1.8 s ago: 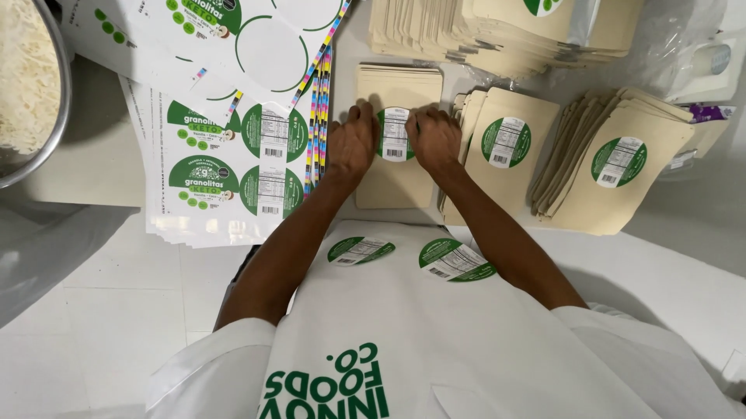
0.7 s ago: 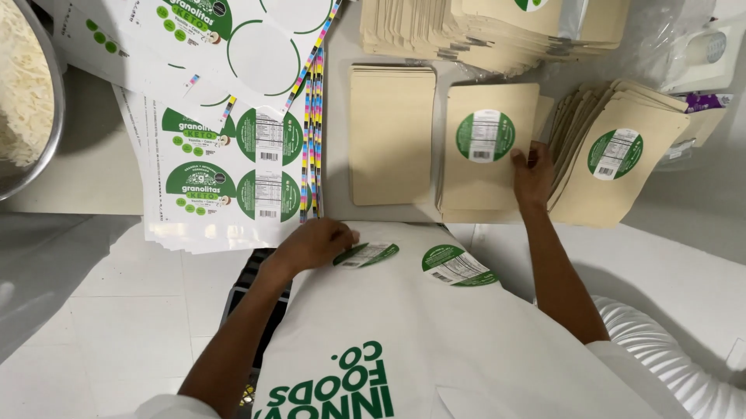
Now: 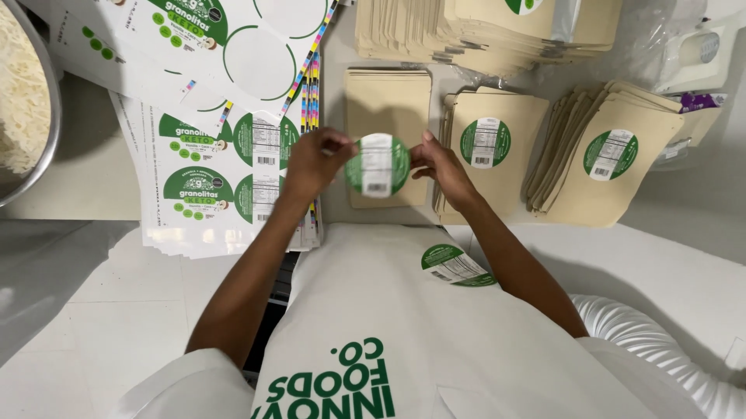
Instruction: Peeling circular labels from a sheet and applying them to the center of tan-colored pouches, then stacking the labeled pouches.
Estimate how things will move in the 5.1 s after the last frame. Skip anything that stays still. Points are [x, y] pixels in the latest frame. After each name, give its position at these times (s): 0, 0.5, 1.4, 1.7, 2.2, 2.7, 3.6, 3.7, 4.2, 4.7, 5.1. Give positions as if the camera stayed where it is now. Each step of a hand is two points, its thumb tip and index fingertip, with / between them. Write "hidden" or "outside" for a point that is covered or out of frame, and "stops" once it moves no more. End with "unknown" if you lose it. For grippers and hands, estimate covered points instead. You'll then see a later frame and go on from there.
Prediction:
tan paper pouch: [388, 137] [388, 137] [450, 134] [497, 147] [492, 146] [492, 146] hidden hidden hidden hidden hidden
tan paper pouch: hidden hidden hidden [389, 137] [389, 137] [389, 137] [488, 146] [495, 149] [489, 158] stops
round green nutrition label: [377, 165] [386, 131] [444, 125] [493, 136] [487, 134] [487, 134] hidden hidden hidden hidden hidden
round green nutrition label: [457, 265] [457, 265] [457, 265] [457, 267] [392, 135] [385, 128] [485, 134] [493, 136] [488, 143] stops
white sheet of green labels: [225, 140] [225, 140] [225, 140] [225, 140] [225, 140] [225, 140] [225, 140] [225, 140] [222, 140] [247, 140] [261, 140]
round green nutrition label: [262, 198] [262, 198] [262, 198] [262, 198] [262, 198] [262, 198] [262, 198] [262, 198] [250, 203] [280, 195] [307, 188]
round green nutrition label: [266, 141] [266, 141] [266, 141] [266, 141] [266, 141] [266, 141] [266, 141] [266, 141] [261, 138] [277, 142] [287, 142]
round green nutrition label: hidden hidden hidden hidden hidden hidden hidden [279, 77] [263, 76] [269, 72] [269, 71]
partly peeled white label sheet: [221, 43] [221, 43] [221, 43] [221, 43] [221, 43] [221, 43] [220, 31] [215, 20] [175, 40] stops
left hand: [352, 149]/[349, 142] [365, 121]/[364, 114] [412, 176]/[380, 156] [459, 246]/[458, 241] [372, 114]/[371, 118] [359, 96]/[357, 82] [306, 69]/[266, 9] [296, 54]/outside [318, 175]/[282, 136] [307, 170]/[304, 169] [333, 226]/[323, 199]
right hand: [425, 132]/[400, 159] [402, 112]/[408, 123] [482, 149]/[482, 144] [535, 156]/[546, 145] [415, 111]/[417, 134] [407, 106]/[423, 102] [521, 154]/[526, 153] [529, 156]/[534, 156] [474, 158]/[484, 145] [334, 215]/[334, 214] [335, 211]/[330, 201]

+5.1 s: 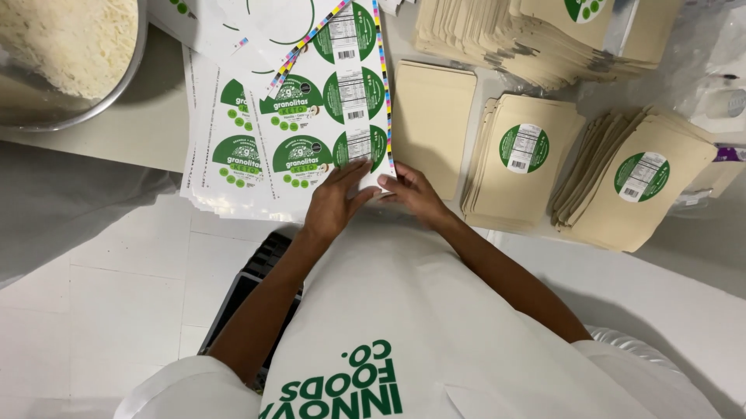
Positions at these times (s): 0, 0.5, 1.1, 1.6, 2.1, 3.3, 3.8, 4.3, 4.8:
white sheet of green labels: [322, 99] [318, 103] [320, 100] [342, 110] [346, 135] [371, 128] [370, 117] [386, 101] [385, 18]
round green nutrition label: [359, 148] [354, 153] [358, 148] [478, 302] [472, 269] stops
round green nutrition label: [353, 95] [350, 101] [351, 93] [376, 103] [378, 129] [368, 247] stops
round green nutrition label: [344, 34] [342, 41] [340, 35] [357, 43] [372, 71] [398, 59] [390, 34] [390, 5] outside
left hand: [376, 190]/[371, 163] [359, 178]/[359, 171] [332, 160]/[335, 163] [449, 335]/[457, 323] [390, 154]/[390, 144] [404, 100]/[407, 73] [389, 78]/[387, 60] [405, 64]/[392, 12] outside
right hand: [379, 177]/[374, 169] [365, 184]/[360, 176] [374, 167]/[382, 171] [398, 132]/[400, 129] [392, 167]/[386, 152] [406, 109]/[403, 85] [404, 92]/[394, 71] [420, 70]/[412, 58] outside

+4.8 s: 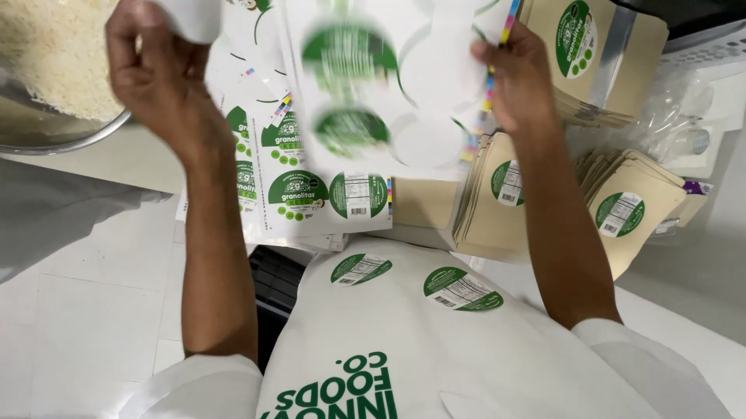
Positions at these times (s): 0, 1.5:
white sheet of green labels: [394, 64] [323, 138]
round green nutrition label: [189, 16] [429, 152]
left hand: [157, 15]/[160, 27] [401, 131]/[413, 105]
right hand: [468, 43]/[474, 37] [455, 139]/[473, 127]

